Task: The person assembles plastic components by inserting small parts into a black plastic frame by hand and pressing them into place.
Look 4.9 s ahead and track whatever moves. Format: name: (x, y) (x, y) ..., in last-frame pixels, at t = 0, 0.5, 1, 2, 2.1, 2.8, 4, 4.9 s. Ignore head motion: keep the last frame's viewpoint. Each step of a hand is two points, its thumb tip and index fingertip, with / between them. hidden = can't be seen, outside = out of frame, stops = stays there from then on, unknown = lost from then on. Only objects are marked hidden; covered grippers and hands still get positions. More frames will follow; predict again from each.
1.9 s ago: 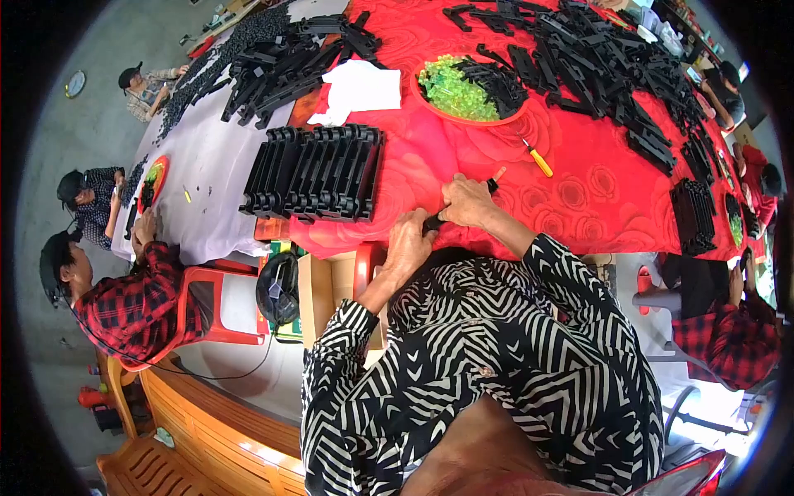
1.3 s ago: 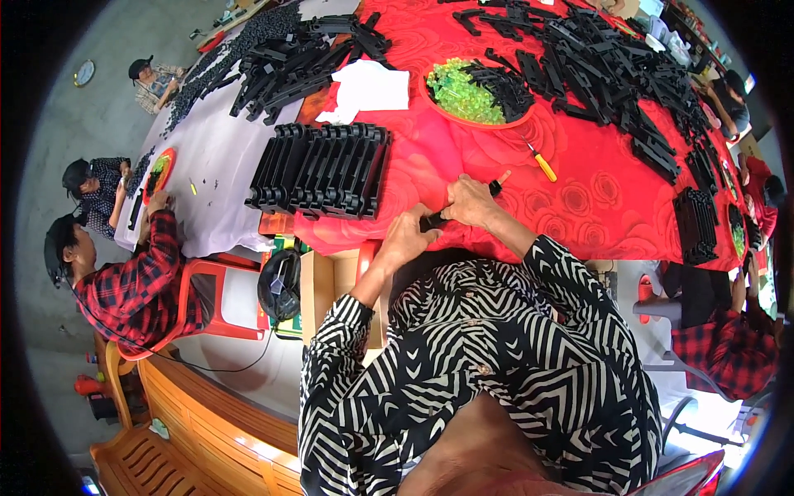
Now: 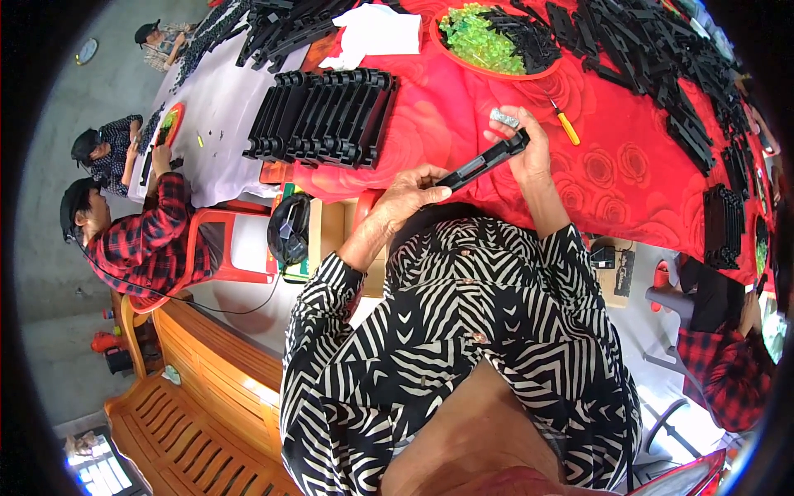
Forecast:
long black plastic frame: (479, 165) (484, 167) (486, 170) (482, 174) (482, 174) (485, 179) (478, 181) (493, 177)
left hand: (449, 190)/(449, 176) (462, 183)/(457, 186) (462, 184)/(461, 186) (470, 182)/(459, 185) (470, 182)/(460, 185) (475, 190)/(457, 189) (480, 179)/(473, 193) (481, 184)/(480, 181)
right hand: (524, 109)/(511, 109) (527, 114)/(521, 130) (527, 119)/(522, 137) (526, 124)/(520, 144) (525, 124)/(520, 144) (523, 123)/(517, 140) (514, 134)/(511, 151) (541, 128)/(534, 142)

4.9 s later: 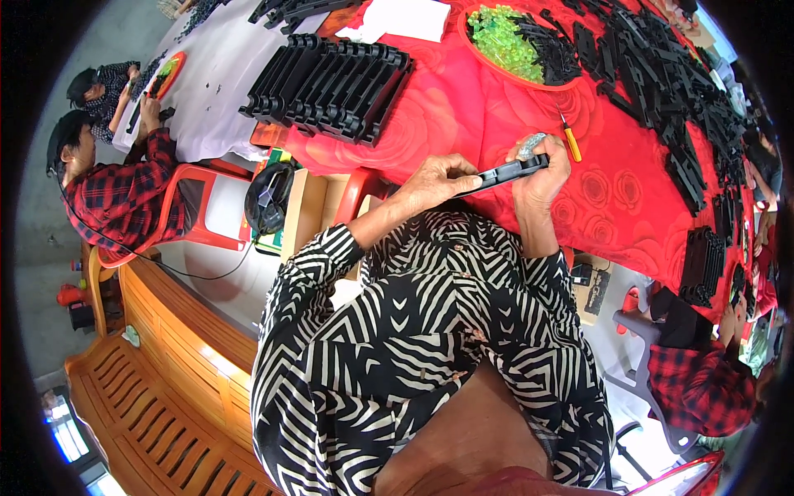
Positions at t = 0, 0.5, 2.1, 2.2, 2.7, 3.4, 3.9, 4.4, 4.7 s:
long black plastic frame: (494, 176) (492, 174) (473, 132) (472, 130) (482, 141) (485, 145) (488, 145) (494, 147) (495, 156)
left hand: (480, 181)/(479, 177) (489, 175)/(482, 177) (479, 141)/(494, 146) (474, 141)/(481, 143) (467, 159)/(465, 162) (468, 164)/(464, 161) (473, 167)/(467, 161) (477, 169)/(473, 167) (478, 177)/(476, 177)
right hand: (551, 138)/(542, 150) (541, 142)/(531, 157) (541, 157)/(541, 159) (533, 165)/(534, 162) (542, 118)/(540, 108) (541, 127)/(544, 117) (482, 156)/(499, 136) (487, 158)/(505, 142) (503, 154)/(527, 132)

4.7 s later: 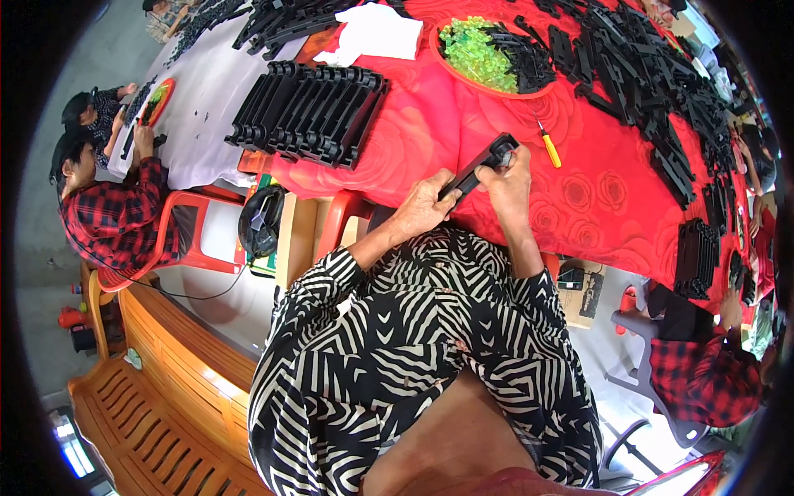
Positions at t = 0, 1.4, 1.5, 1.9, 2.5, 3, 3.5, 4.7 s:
long black plastic frame: (474, 170) (474, 189) (472, 188) (472, 189) (463, 185) (457, 187) (448, 167) (444, 168)
small tan stick tool: (504, 149) (504, 149) (504, 149) (504, 149) (504, 149) (504, 149) (504, 149) (468, 157)
left hand: (459, 192)/(456, 192) (465, 201)/(455, 202) (462, 199)/(453, 202) (461, 198)/(454, 202) (458, 194)/(452, 194) (460, 195)/(455, 196) (433, 175)/(426, 167) (436, 173)/(426, 168)
right hand: (481, 168)/(505, 143) (494, 189)/(494, 173) (495, 187)/(490, 173) (494, 184)/(488, 166) (496, 198)/(481, 184) (487, 204)/(472, 187) (535, 161)/(533, 144) (468, 163)/(465, 152)

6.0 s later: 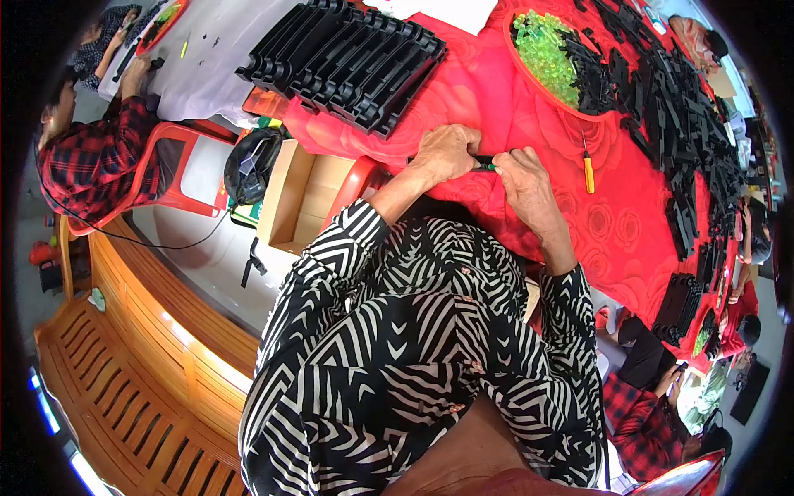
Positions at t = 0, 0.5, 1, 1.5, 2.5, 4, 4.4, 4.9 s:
small tan stick tool: hidden hidden (501, 165) hidden hidden hidden (506, 164) (523, 144)
left hand: (475, 165)/(465, 153) (475, 166)/(464, 155) (469, 170)/(463, 160) (466, 178)/(460, 167) (465, 178)/(460, 169) (468, 178)/(459, 168) (467, 172)/(452, 162) (467, 180)/(455, 166)
right hand: (505, 169)/(501, 164) (500, 169)/(498, 164) (505, 171)/(503, 162) (499, 171)/(496, 164) (497, 178)/(493, 172) (498, 183)/(493, 179) (501, 166)/(503, 157) (520, 151)/(525, 147)

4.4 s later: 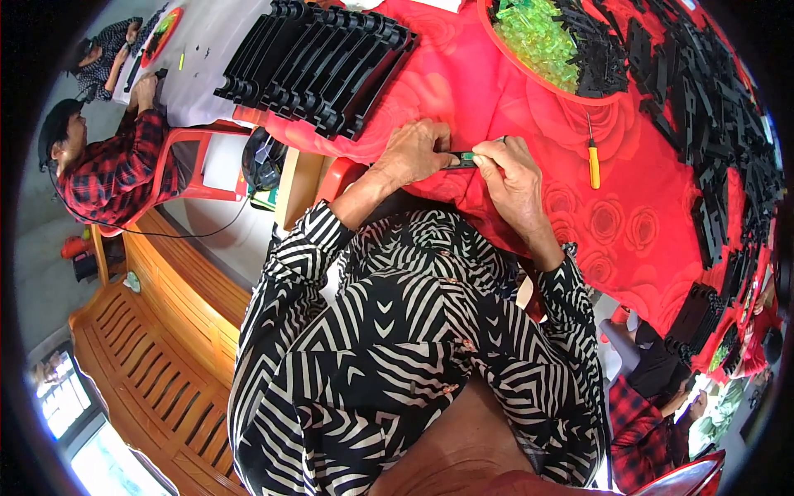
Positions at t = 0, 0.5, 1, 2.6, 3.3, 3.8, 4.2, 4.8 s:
long black plastic frame: (454, 160) (458, 164) (455, 173) (452, 171) (450, 165) (439, 169) (443, 161) (456, 134)
small tan stick tool: (476, 159) (494, 137) (493, 133) (493, 131) (492, 125) (494, 126) (505, 121) (554, 87)
left hand: (453, 162)/(437, 152) (452, 170)/(439, 156) (456, 179)/(450, 163) (453, 180)/(452, 160) (460, 173)/(451, 153) (433, 191)/(437, 146) (425, 180)/(419, 147) (444, 162)/(432, 137)
right hand: (480, 158)/(482, 148) (503, 141)/(507, 136) (502, 137)/(501, 132) (502, 133)/(502, 133) (500, 126)/(500, 126) (503, 126)/(503, 127) (517, 122)/(515, 123) (568, 97)/(566, 92)

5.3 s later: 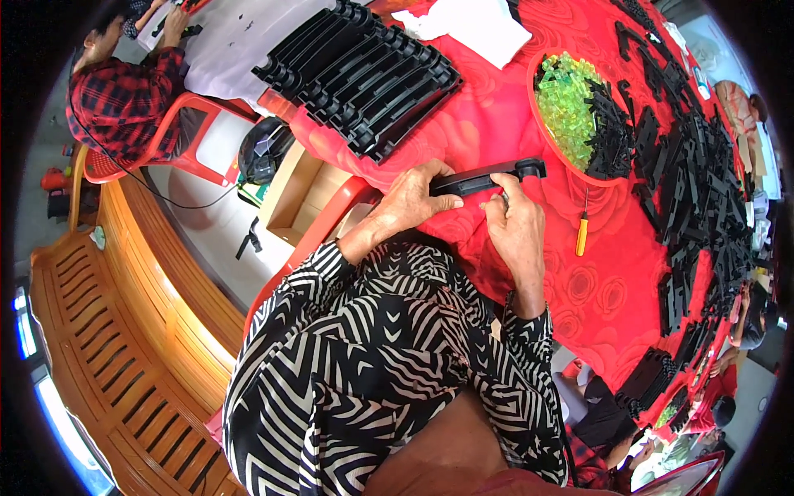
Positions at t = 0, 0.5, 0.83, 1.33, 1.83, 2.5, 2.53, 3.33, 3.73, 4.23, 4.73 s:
long black plastic frame: (479, 180) (484, 179) (485, 178) (483, 177) (481, 176) (481, 177) (481, 177) (483, 168) (489, 162) (488, 166) (496, 167)
small tan stick tool: (529, 181) (488, 199) (488, 198) (492, 194) (488, 198) (481, 202) (478, 203) (462, 215) (502, 220) (517, 219) (515, 219)
left hand: (460, 202)/(450, 177) (461, 187)/(453, 178) (460, 187)/(452, 178) (462, 187)/(451, 180) (455, 185)/(451, 178) (459, 187)/(451, 180) (458, 187)/(449, 180) (460, 181)/(455, 173) (464, 176)/(458, 172) (463, 183)/(455, 178) (464, 184)/(455, 173)
right hand: (498, 197)/(499, 176) (500, 192)/(500, 177) (500, 189)/(499, 178) (503, 187)/(503, 174) (499, 192)/(496, 174) (493, 196)/(496, 176) (491, 197)/(494, 176) (470, 214)/(476, 181) (508, 215)/(518, 200) (534, 208)/(549, 203) (528, 221)/(534, 215)

